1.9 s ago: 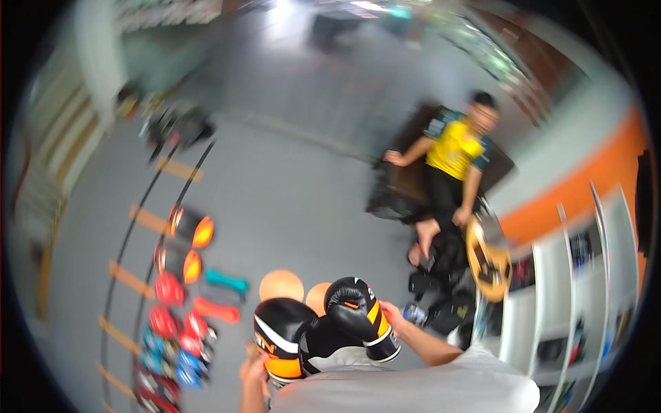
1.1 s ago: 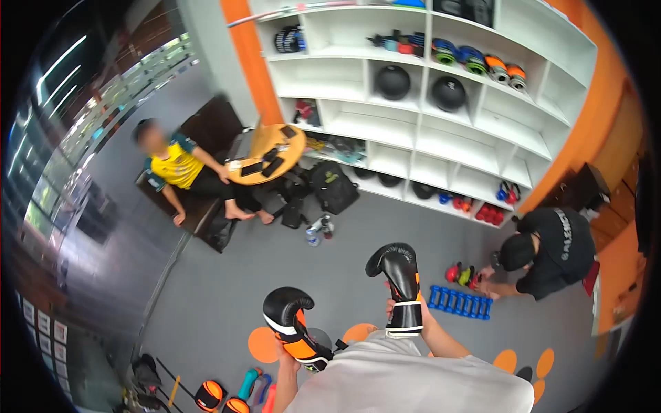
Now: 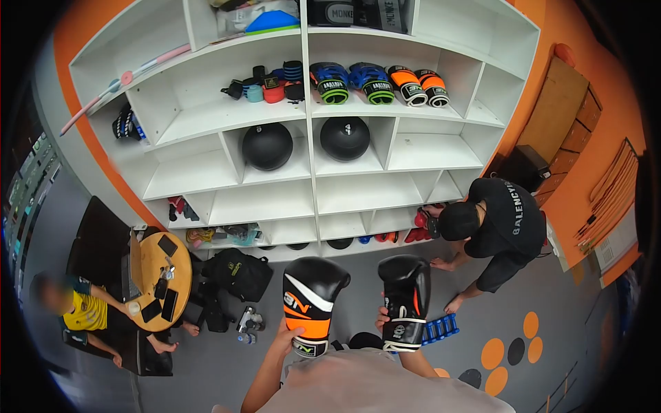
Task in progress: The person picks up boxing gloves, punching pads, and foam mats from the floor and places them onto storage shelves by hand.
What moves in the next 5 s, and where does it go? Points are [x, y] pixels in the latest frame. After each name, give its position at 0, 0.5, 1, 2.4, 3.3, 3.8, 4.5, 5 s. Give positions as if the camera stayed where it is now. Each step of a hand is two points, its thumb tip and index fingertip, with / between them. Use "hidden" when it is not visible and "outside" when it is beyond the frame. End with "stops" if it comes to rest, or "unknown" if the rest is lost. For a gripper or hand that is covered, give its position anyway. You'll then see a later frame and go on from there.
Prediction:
black and orange boxing glove: [311, 304] [353, 135] [353, 56] [330, 62] stops
black and orange boxing glove: [404, 300] [416, 183] [393, 66] [367, 62] stops
left hand: [304, 329]/[300, 310] [346, 160]/[331, 152] [345, 58]/[338, 66] [297, 241]/[298, 241] outside outside outside outside
right hand: [426, 307]/[387, 293] [430, 192]/[407, 188] [402, 63]/[401, 66] [341, 216]/[339, 216] [265, 395]/[266, 398] outside outside outside

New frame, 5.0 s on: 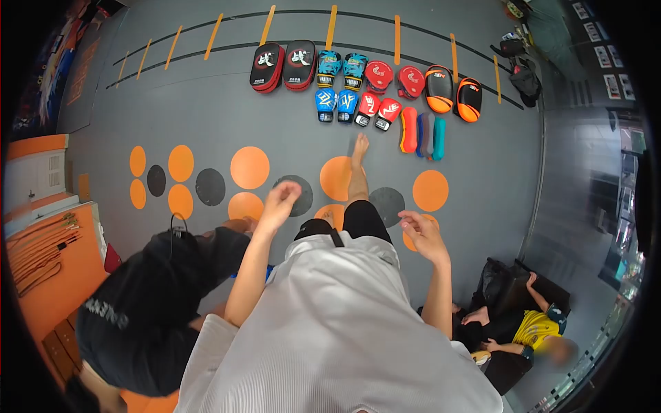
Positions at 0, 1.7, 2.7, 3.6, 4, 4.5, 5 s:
blue and white boxing glove: [325, 104] [307, 53] [381, 119] [412, 340] [451, 363] [423, 390] outside
blue and white boxing glove: [347, 104] [387, 92] [375, 176] [362, 364] [398, 372] [383, 396] outside
left hand: [295, 190]/[298, 191] [309, 56]/[319, 62] [420, 90]/[417, 121] [408, 333]/[428, 331] [475, 357]/[457, 354] [442, 385]/[412, 382] outside
right hand: [405, 224]/[401, 215] [382, 88]/[372, 89] [349, 164]/[393, 248] [349, 377]/[354, 384] [385, 396]/[405, 374] [362, 412]/[394, 397] outside

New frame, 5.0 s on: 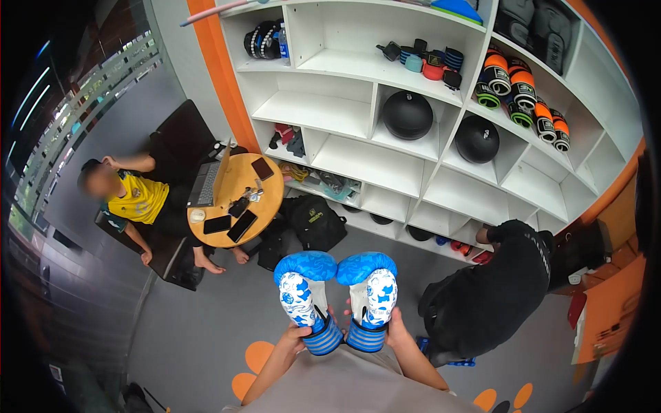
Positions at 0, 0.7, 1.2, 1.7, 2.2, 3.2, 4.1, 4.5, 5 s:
blue and white boxing glove: [307, 299] [350, 108] [336, 26] [336, 31] stops
blue and white boxing glove: [370, 298] [395, 161] [407, 120] [379, 46] [370, 36] [364, 34] stops
left hand: [309, 330]/[325, 307] [349, 121]/[342, 104] [344, 36]/[322, 29] [345, 41]/[326, 39] [344, 39]/[323, 39] [344, 38]/[318, 32] [354, 74]/[345, 62] [335, 268]/[328, 266] [297, 353]/[293, 354]
right hand: [395, 308]/[356, 296] [385, 166]/[385, 152] [381, 122]/[393, 113] [357, 50]/[381, 38] [352, 44]/[379, 34] [360, 30]/[385, 22] [422, 197]/[423, 186] [405, 230]/[402, 223] [325, 269]/[318, 267]

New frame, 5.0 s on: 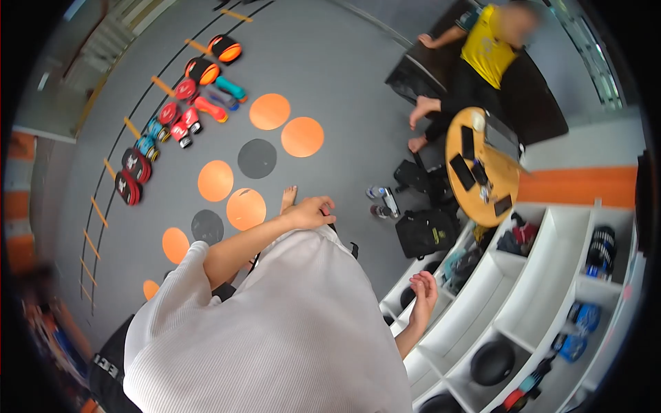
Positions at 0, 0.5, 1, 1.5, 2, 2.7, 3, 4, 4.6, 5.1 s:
red and white boxing glove: [181, 134] [181, 134] [181, 134] [181, 134] [181, 134] [168, 130] [110, 143] [79, 86] [108, 133] [225, 119]
red and white boxing glove: [191, 121] [191, 121] [191, 121] [191, 121] [191, 121] [184, 111] [149, 89] [99, 123] [115, 191] [214, 235]
left hand: [332, 220]/[329, 212] [223, 140]/[224, 141] [175, 155]/[179, 159] [141, 144]/[144, 146] [164, 154]/[166, 157] [166, 134]/[170, 135] [117, 134]/[127, 131] outside outside/[239, 37] [408, 186]/[391, 238]
right hand: [419, 280]/[422, 272] [310, 131]/[310, 123] [248, 60]/[247, 60] [173, 46]/[173, 49] [179, 101]/[181, 104] [186, 107]/[191, 108] [159, 77]/[157, 85] [104, 119]/[112, 114] [104, 211]/[134, 183] [183, 258]/[236, 250]

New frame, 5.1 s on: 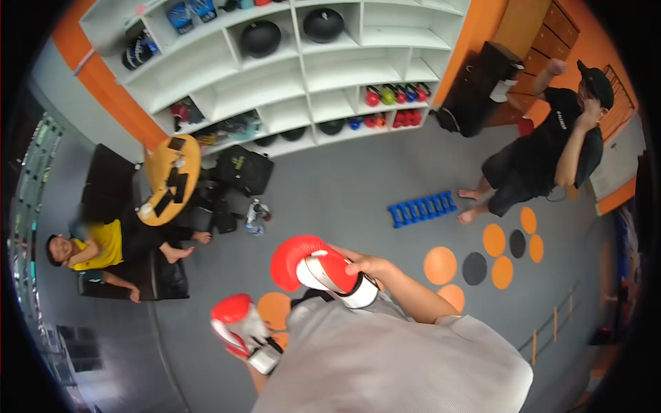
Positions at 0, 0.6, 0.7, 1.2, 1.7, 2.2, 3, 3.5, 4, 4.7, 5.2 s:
red and white boxing glove: [244, 330] [171, 316] [176, 309] [201, 257] [193, 244] [209, 193] [177, 74] [172, 28] [171, 32] stops
red and white boxing glove: [321, 271] [361, 208] [352, 212] [408, 213] [288, 240] [291, 158] [229, 53] [192, 13] [190, 17] [193, 20] [197, 24]
left hand: [174, 198]/[208, 180] [160, 332]/[173, 299] [163, 325]/[176, 294] [182, 264]/[200, 247] [172, 250]/[199, 234] [190, 204]/[215, 180] [178, 73]/[167, 75] [179, 26]/[159, 33] [178, 31]/[157, 36] [175, 43]/[155, 47] [211, 108]/[202, 112]
right hand: [353, 271]/[325, 250] [376, 233]/[344, 218] [372, 235]/[340, 207] [424, 250]/[389, 203] [315, 238]/[276, 229] [311, 152]/[275, 162] [228, 61]/[233, 54] [188, 25]/[206, 5] [188, 31]/[203, 9] [195, 22]/[204, 14] [209, 32]/[215, 19]

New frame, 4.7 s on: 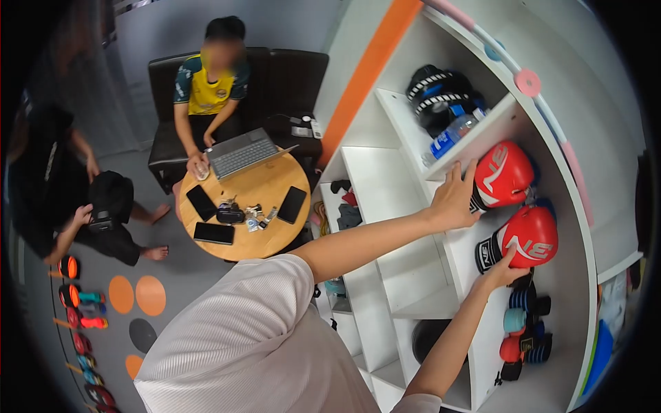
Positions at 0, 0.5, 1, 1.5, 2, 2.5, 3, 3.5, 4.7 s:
red and white boxing glove: [522, 240] [511, 251] [511, 251] [511, 251] hidden hidden hidden hidden hidden
left hand: [476, 213]/[470, 160] [314, 319]/[309, 300] outside outside outside unknown
right hand: [517, 243]/[529, 255] [479, 322]/[507, 322] [283, 401]/[280, 398] outside outside outside unknown

